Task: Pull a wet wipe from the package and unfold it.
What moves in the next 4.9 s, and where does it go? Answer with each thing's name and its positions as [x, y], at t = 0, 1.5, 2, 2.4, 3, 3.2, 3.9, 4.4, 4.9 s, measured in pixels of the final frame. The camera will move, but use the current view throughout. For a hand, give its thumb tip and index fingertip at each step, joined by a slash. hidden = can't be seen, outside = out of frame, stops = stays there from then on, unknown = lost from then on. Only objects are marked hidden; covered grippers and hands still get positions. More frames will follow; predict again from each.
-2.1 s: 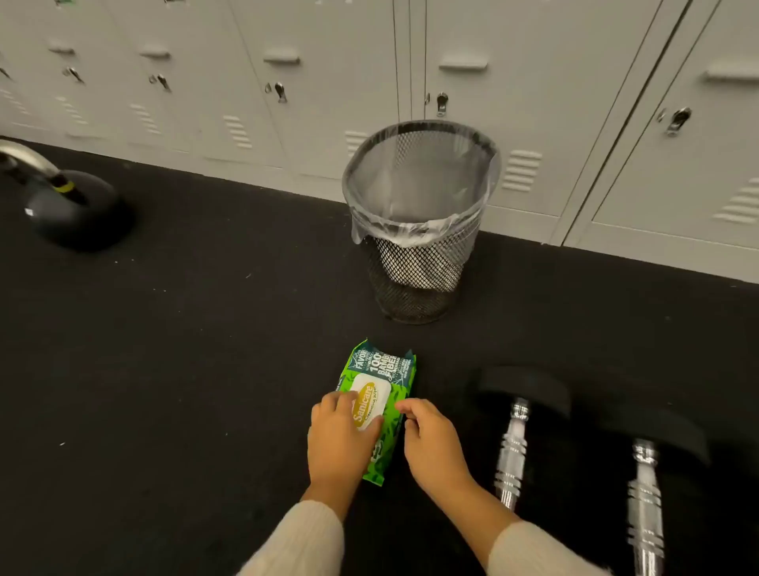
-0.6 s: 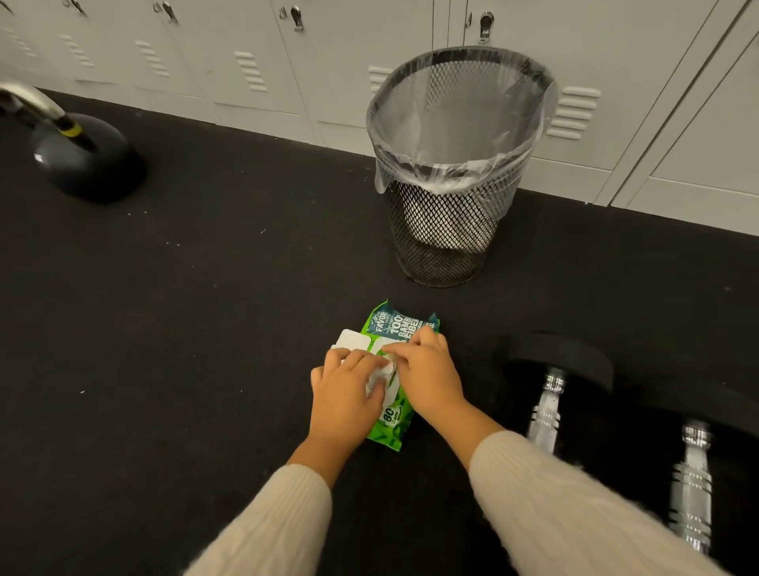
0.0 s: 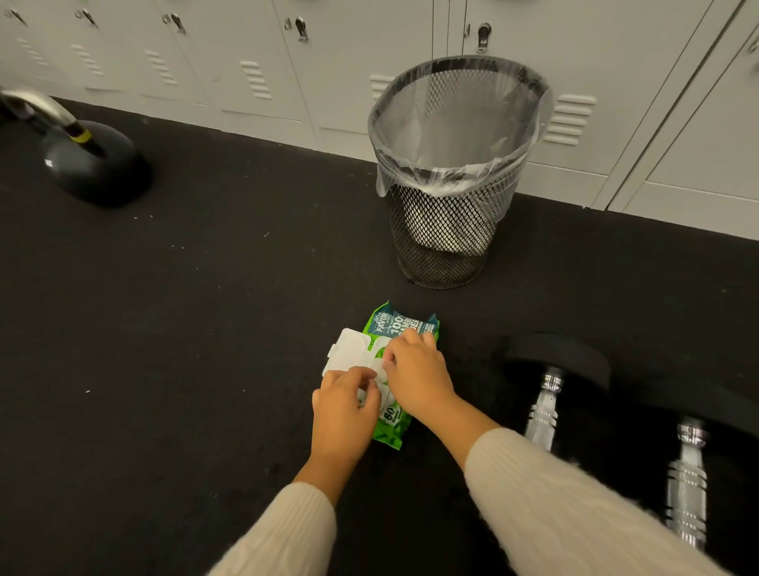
green wet wipe package with white flip lid: [391, 371] [426, 395] stops
white wet wipe: hidden outside outside outside outside outside outside [739, 393] [747, 400]
left hand: [374, 380]/[379, 370] outside outside [757, 386]/outside outside outside [755, 404]/[720, 361] [683, 348]/[697, 298] [669, 346]/[690, 343]
right hand: [383, 353]/[384, 350] outside outside outside outside outside outside outside outside

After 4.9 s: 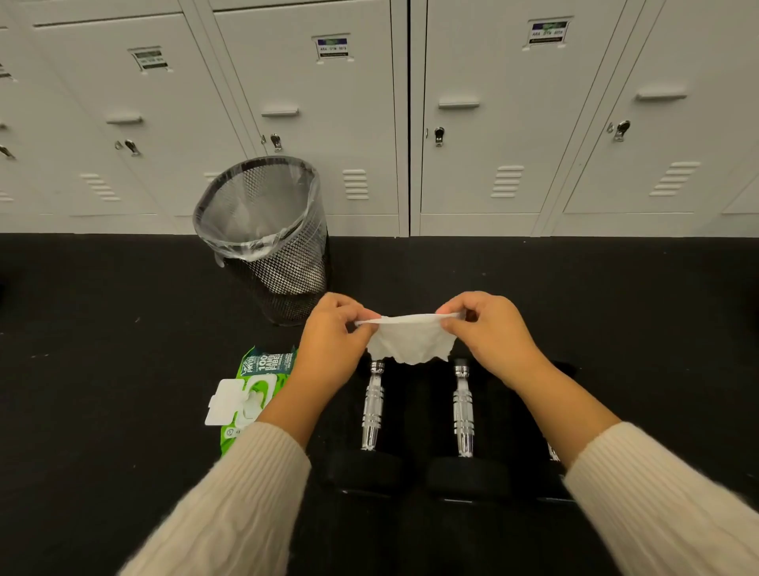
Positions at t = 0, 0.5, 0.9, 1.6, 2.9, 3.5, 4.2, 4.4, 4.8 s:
white wet wipe: [410, 336] [413, 378] [428, 345] [425, 343] [404, 346] [403, 338] [408, 354] [402, 358] [402, 354]
left hand: [370, 320]/[379, 315] [415, 334]/[410, 331] [369, 325]/[387, 333] [394, 334]/[404, 334] [360, 317]/[376, 347] [383, 348]/[373, 344] [403, 355]/[406, 337] [392, 367]/[398, 342] [391, 360]/[396, 338]
right hand: [446, 318]/[437, 311] [413, 361]/[403, 355] [438, 334]/[422, 311] [435, 332]/[428, 308] [443, 322]/[442, 348] [431, 336]/[426, 318] [424, 348]/[437, 308] [422, 356]/[414, 315] [413, 349]/[407, 303]

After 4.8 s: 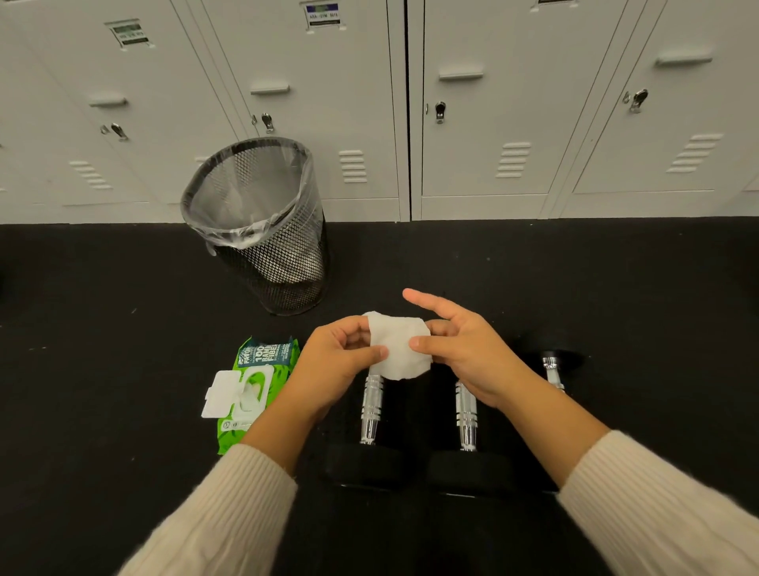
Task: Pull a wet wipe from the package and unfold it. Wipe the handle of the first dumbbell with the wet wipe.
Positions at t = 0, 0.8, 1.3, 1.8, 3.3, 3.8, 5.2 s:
white wet wipe: [398, 346] [399, 337] [380, 355] [366, 370] [365, 382] [357, 417] [380, 430]
left hand: [387, 352]/[392, 329] [381, 335]/[380, 328] [358, 360]/[344, 352] [357, 379]/[363, 357] [370, 490]/[350, 433] [366, 490]/[347, 438] [365, 488]/[351, 433]
right hand: [410, 341]/[404, 292] [403, 326]/[397, 322] [393, 357]/[407, 341] [372, 398]/[364, 371] [376, 389]/[364, 388] [366, 414]/[363, 414] [385, 442]/[380, 432]

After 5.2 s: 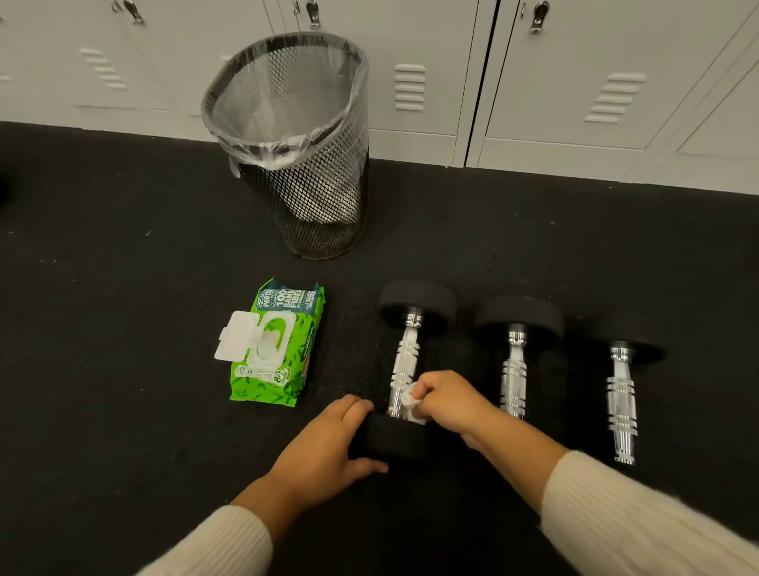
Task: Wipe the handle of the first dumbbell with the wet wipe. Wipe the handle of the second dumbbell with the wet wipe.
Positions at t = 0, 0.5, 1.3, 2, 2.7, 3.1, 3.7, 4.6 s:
white wet wipe: [413, 403] [396, 343] [380, 347] [398, 381] [409, 396] [486, 372] [502, 349] [554, 366]
left hand: [393, 467]/[379, 401] [396, 466]/[381, 402] [395, 467]/[380, 402] [395, 467]/[382, 404] [393, 470]/[381, 406] [409, 478]/[390, 399] [511, 487]/[506, 414] [515, 488]/[509, 425]
right hand: [416, 416]/[413, 405] [411, 357]/[400, 337] [395, 354]/[385, 349] [420, 373]/[392, 374] [420, 408]/[409, 403] [506, 380]/[486, 371] [527, 368]/[505, 352] [561, 368]/[554, 355]

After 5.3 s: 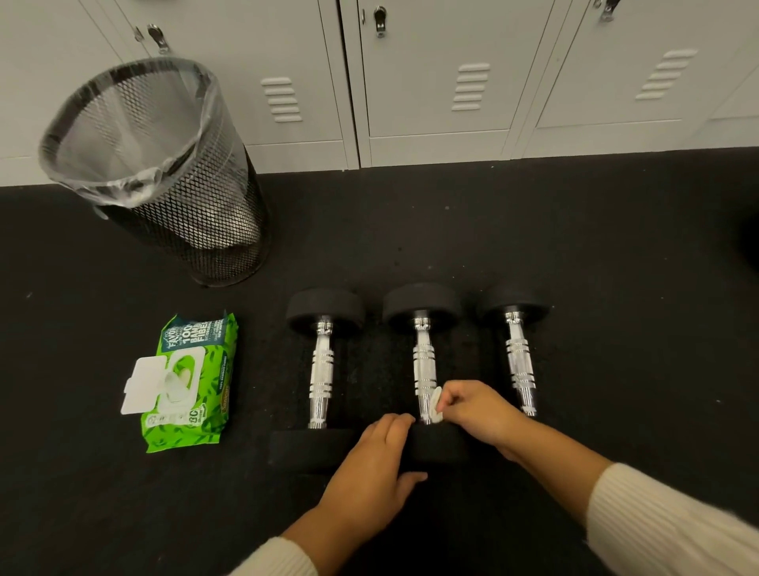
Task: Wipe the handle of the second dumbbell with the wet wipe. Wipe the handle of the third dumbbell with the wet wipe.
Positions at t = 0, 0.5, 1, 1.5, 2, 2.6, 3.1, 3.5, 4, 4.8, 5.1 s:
white wet wipe: [435, 405] [413, 348] [417, 404] [434, 351] [433, 404] [411, 370] [420, 399] [440, 408] [518, 345] [504, 328] [520, 329]
left hand: [430, 465]/[419, 405] [433, 465]/[421, 405] [432, 464]/[424, 406] [432, 466]/[422, 407] [431, 465]/[421, 407] [433, 464]/[422, 406] [432, 467]/[423, 410] [431, 467]/[422, 410] [463, 484]/[452, 413] [515, 470]/[512, 420] [517, 465]/[512, 417]
right hand: [445, 418]/[437, 417] [434, 360]/[417, 350] [432, 408]/[413, 408] [433, 357]/[432, 352] [447, 410]/[434, 416] [421, 377]/[410, 378] [441, 409]/[419, 410] [455, 413]/[440, 420] [536, 349]/[523, 343] [523, 353]/[495, 326] [536, 340]/[521, 331]

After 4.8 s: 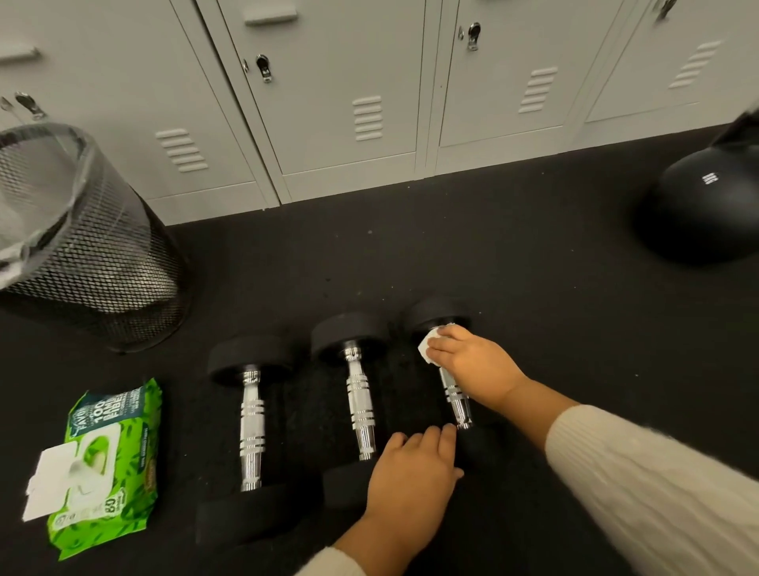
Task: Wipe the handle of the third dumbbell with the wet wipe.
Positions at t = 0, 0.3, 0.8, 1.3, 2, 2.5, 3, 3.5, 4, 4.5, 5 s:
white wet wipe: [431, 344] [446, 342] [470, 411] [449, 390] [447, 405] [493, 398] [465, 367] [471, 377] [429, 363] [479, 396] [450, 345]
left hand: [458, 488]/[449, 436] [459, 483]/[448, 434] [456, 481]/[446, 431] [459, 482]/[449, 431] [462, 477]/[451, 430] [463, 478]/[454, 428] [462, 478]/[453, 429] [461, 472]/[453, 428] [464, 475]/[455, 426] [464, 471]/[454, 428] [468, 468]/[458, 427]
right hand: [452, 366]/[423, 344] [463, 351]/[448, 344] [488, 414]/[466, 418] [452, 385]/[440, 384] [473, 417]/[450, 427] [506, 395]/[482, 382] [470, 373]/[459, 369] [488, 376]/[468, 382] [438, 378]/[431, 372] [489, 386]/[465, 394] [456, 358]/[450, 349]

